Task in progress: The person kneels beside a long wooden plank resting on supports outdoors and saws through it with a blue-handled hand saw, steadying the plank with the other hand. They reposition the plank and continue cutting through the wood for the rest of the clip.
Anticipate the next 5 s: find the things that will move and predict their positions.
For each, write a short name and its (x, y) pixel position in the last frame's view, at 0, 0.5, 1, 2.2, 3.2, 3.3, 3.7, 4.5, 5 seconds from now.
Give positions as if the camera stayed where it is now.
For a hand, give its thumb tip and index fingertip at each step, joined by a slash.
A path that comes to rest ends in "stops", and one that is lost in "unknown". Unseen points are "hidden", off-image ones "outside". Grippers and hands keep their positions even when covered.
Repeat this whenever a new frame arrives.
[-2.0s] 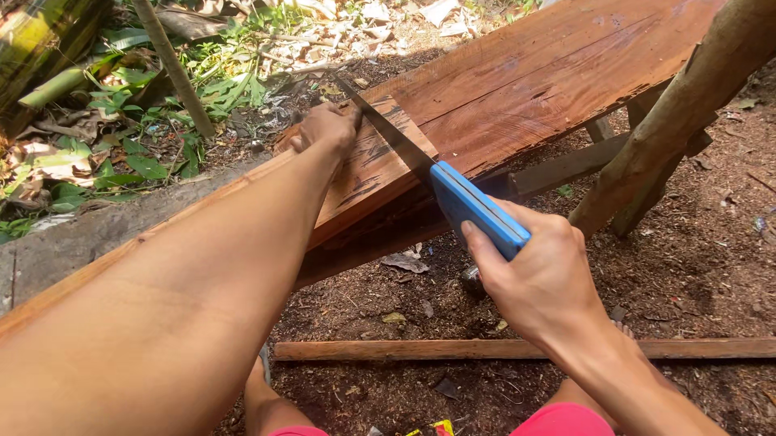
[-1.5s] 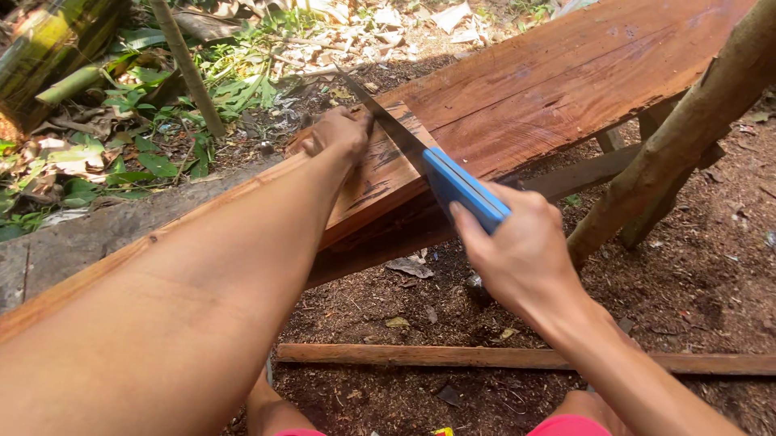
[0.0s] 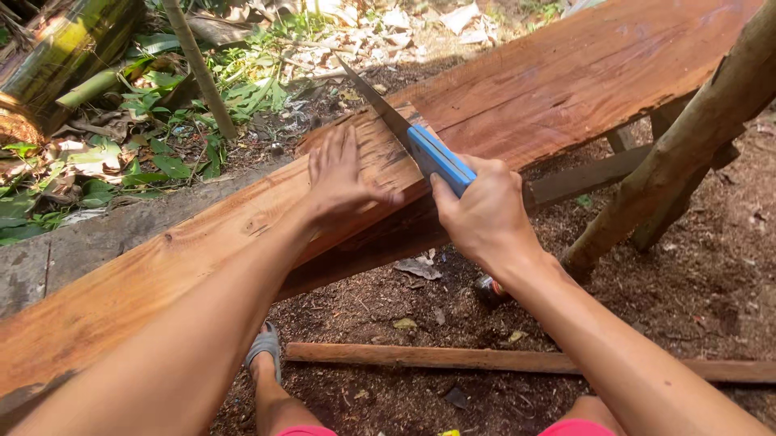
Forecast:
long light-brown wooden plank: (230, 240) (209, 258) (211, 257) (219, 223) (248, 220) stops
left hand: (396, 209)/(350, 131) (291, 279)/(295, 181) (290, 266)/(305, 180) (363, 152)/(341, 143) (379, 135)/(360, 136) (380, 135)/(360, 137) (380, 134)/(367, 133) (380, 139)/(368, 137) (387, 141)/(367, 132)
right hand: (437, 178)/(436, 172) (432, 179)/(438, 174) (438, 181)/(447, 189) (437, 188)/(442, 190) (426, 194)/(433, 172) (425, 190)/(431, 173) (426, 192)/(430, 176) (425, 204)/(431, 178) (439, 188)/(439, 186)

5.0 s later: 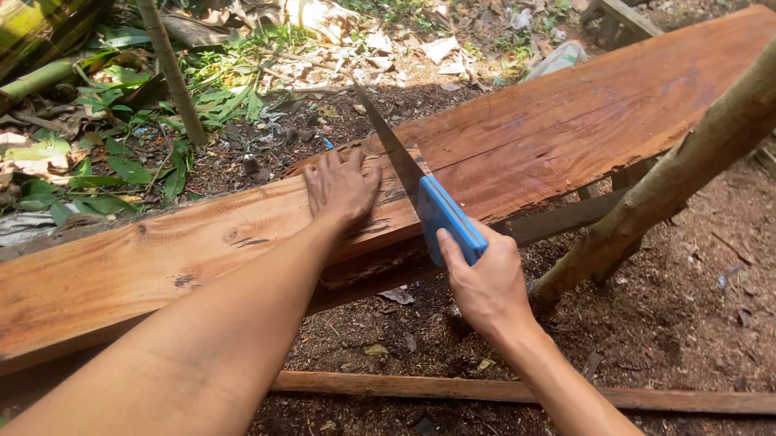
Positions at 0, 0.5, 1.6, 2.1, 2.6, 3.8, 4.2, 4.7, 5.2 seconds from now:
blue-handled hand saw: (427, 193) (419, 181) (404, 153) (446, 219) (446, 209) (418, 179) (423, 184) (435, 205) (426, 197)
long light-brown wooden plank: (226, 243) (211, 244) (210, 225) (216, 222) (222, 215) (215, 221) (222, 220) (213, 222) (214, 223)
left hand: (379, 167)/(358, 155) (403, 230)/(373, 152) (377, 147)/(343, 137) (375, 144)/(340, 135) (375, 143)/(340, 135) (372, 137)/(341, 133) (372, 144)/(340, 137) stops
right hand: (440, 231)/(438, 226) (429, 212)/(434, 203) (420, 190)/(423, 212) (465, 271)/(465, 251) (464, 258)/(467, 275) (437, 225)/(436, 236) (438, 228)/(440, 238) (453, 256)/(448, 255) (443, 244)/(446, 252)

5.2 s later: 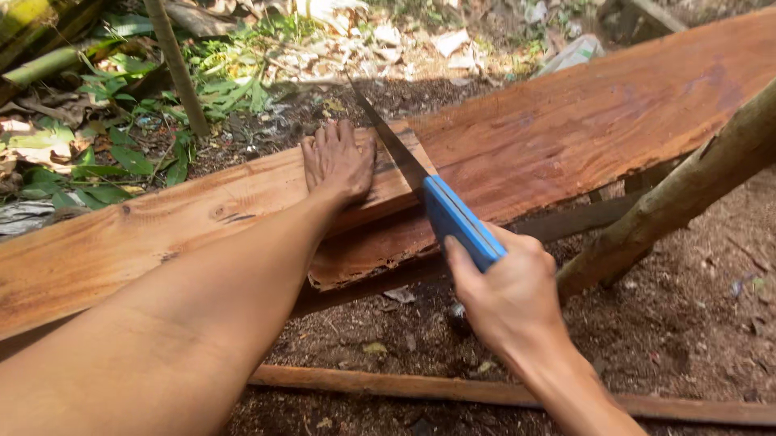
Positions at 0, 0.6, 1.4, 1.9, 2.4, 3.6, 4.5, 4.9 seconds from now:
blue-handled hand saw: (433, 193) (432, 191) (453, 213) (434, 192) (421, 172) (431, 193) (445, 194) (432, 191)
right hand: (451, 241)/(454, 250) (450, 239)/(452, 253) (465, 256)/(466, 258) (452, 240)/(455, 249) (440, 220)/(438, 228) (452, 249)/(452, 232) (462, 242)/(458, 242) (451, 239)/(455, 241)

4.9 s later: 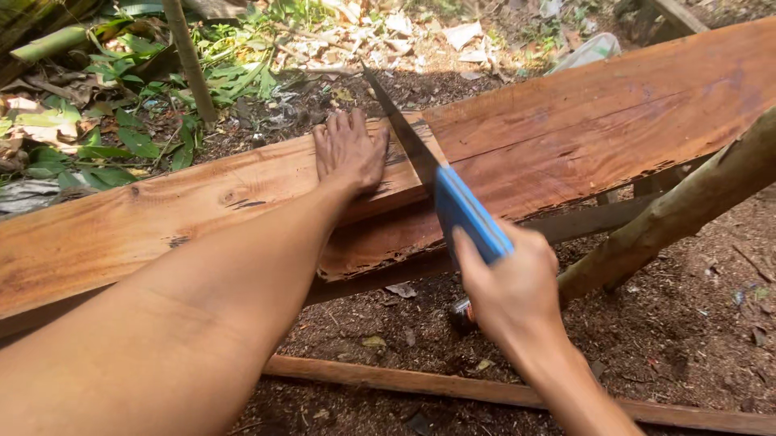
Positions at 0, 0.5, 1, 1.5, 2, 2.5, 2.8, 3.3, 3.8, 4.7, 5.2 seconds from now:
blue-handled hand saw: (444, 184) (425, 138) (445, 168) (461, 206) (463, 219) (443, 183) (457, 198) (472, 225) (463, 220) (448, 200) (469, 217)
left hand: (385, 127)/(355, 111) (388, 124)/(359, 113) (385, 114)/(356, 102) (382, 117)/(355, 109) (385, 122)/(357, 113) (383, 119)/(357, 117) (383, 112)/(354, 106) (383, 115)/(353, 101) (384, 119)/(355, 109) (380, 114)/(353, 109) (383, 109)/(351, 95)
right hand: (461, 235)/(464, 237) (440, 184)/(444, 203) (463, 223)/(464, 227) (477, 258)/(477, 247) (479, 279)/(483, 261) (465, 242)/(465, 238) (474, 252)/(473, 249) (486, 280)/(489, 259) (480, 278)/(481, 262) (465, 258)/(469, 230) (481, 268)/(484, 256)

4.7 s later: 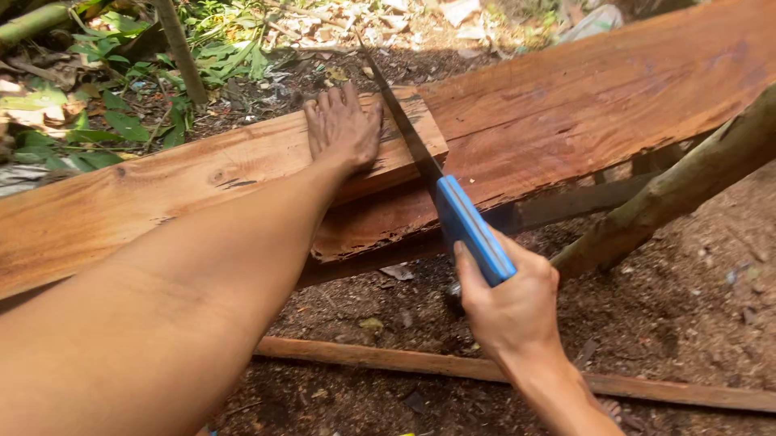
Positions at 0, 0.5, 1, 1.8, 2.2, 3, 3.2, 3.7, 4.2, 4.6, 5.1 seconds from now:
blue-handled hand saw: (446, 189) (467, 206) (470, 220) (528, 190) (499, 181) (484, 175) (473, 183) (458, 193) (440, 161) (443, 172) (447, 177)
left hand: (377, 104)/(350, 98) (379, 98)/(348, 84) (379, 108)/(351, 100) (459, 193)/(452, 167) (412, 146)/(418, 131) (404, 131)/(381, 156) (400, 170)/(364, 99) (384, 183)/(357, 94) (393, 139)/(351, 91) (399, 131)/(359, 95) (393, 122)/(352, 87)
right hand: (463, 247)/(467, 219) (479, 257)/(482, 246) (483, 273)/(484, 258) (536, 246)/(539, 232) (516, 237)/(514, 236) (500, 234)/(501, 219) (492, 239)/(491, 224) (480, 248)/(485, 226) (457, 208)/(459, 219) (460, 220)/(461, 233) (463, 231)/(463, 229)

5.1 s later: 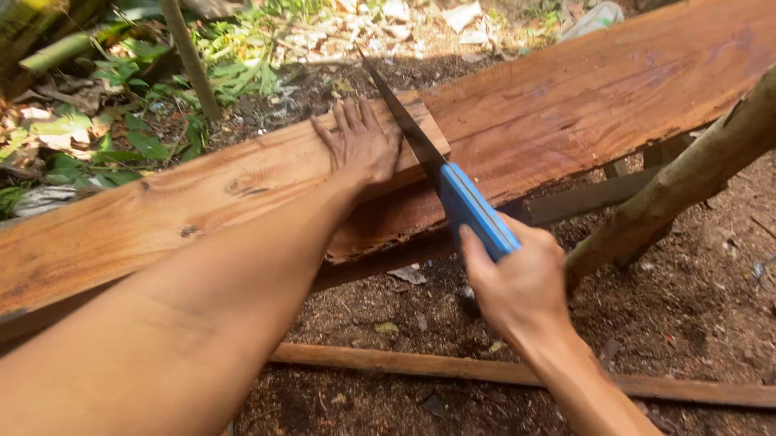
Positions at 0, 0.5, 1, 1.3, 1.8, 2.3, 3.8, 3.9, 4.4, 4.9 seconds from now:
blue-handled hand saw: (449, 179) (467, 214) (470, 218) (438, 164) (426, 145) (426, 142) (437, 160) (437, 157) (425, 143) (435, 161)
left hand: (398, 131)/(358, 100) (398, 133)/(360, 102) (398, 134)/(360, 102) (398, 126)/(358, 94) (398, 127)/(362, 100) (412, 153)/(371, 99) (387, 111)/(349, 86) (387, 111)/(349, 86) (393, 125)/(353, 94) (393, 125)/(352, 93)
right hand: (466, 230)/(467, 229) (482, 266)/(486, 247) (488, 272)/(489, 259) (457, 211)/(460, 223) (442, 183)/(444, 194) (443, 181)/(447, 192) (457, 210)/(458, 217) (457, 207)/(456, 210) (442, 183)/(444, 197) (454, 209)/(453, 215)

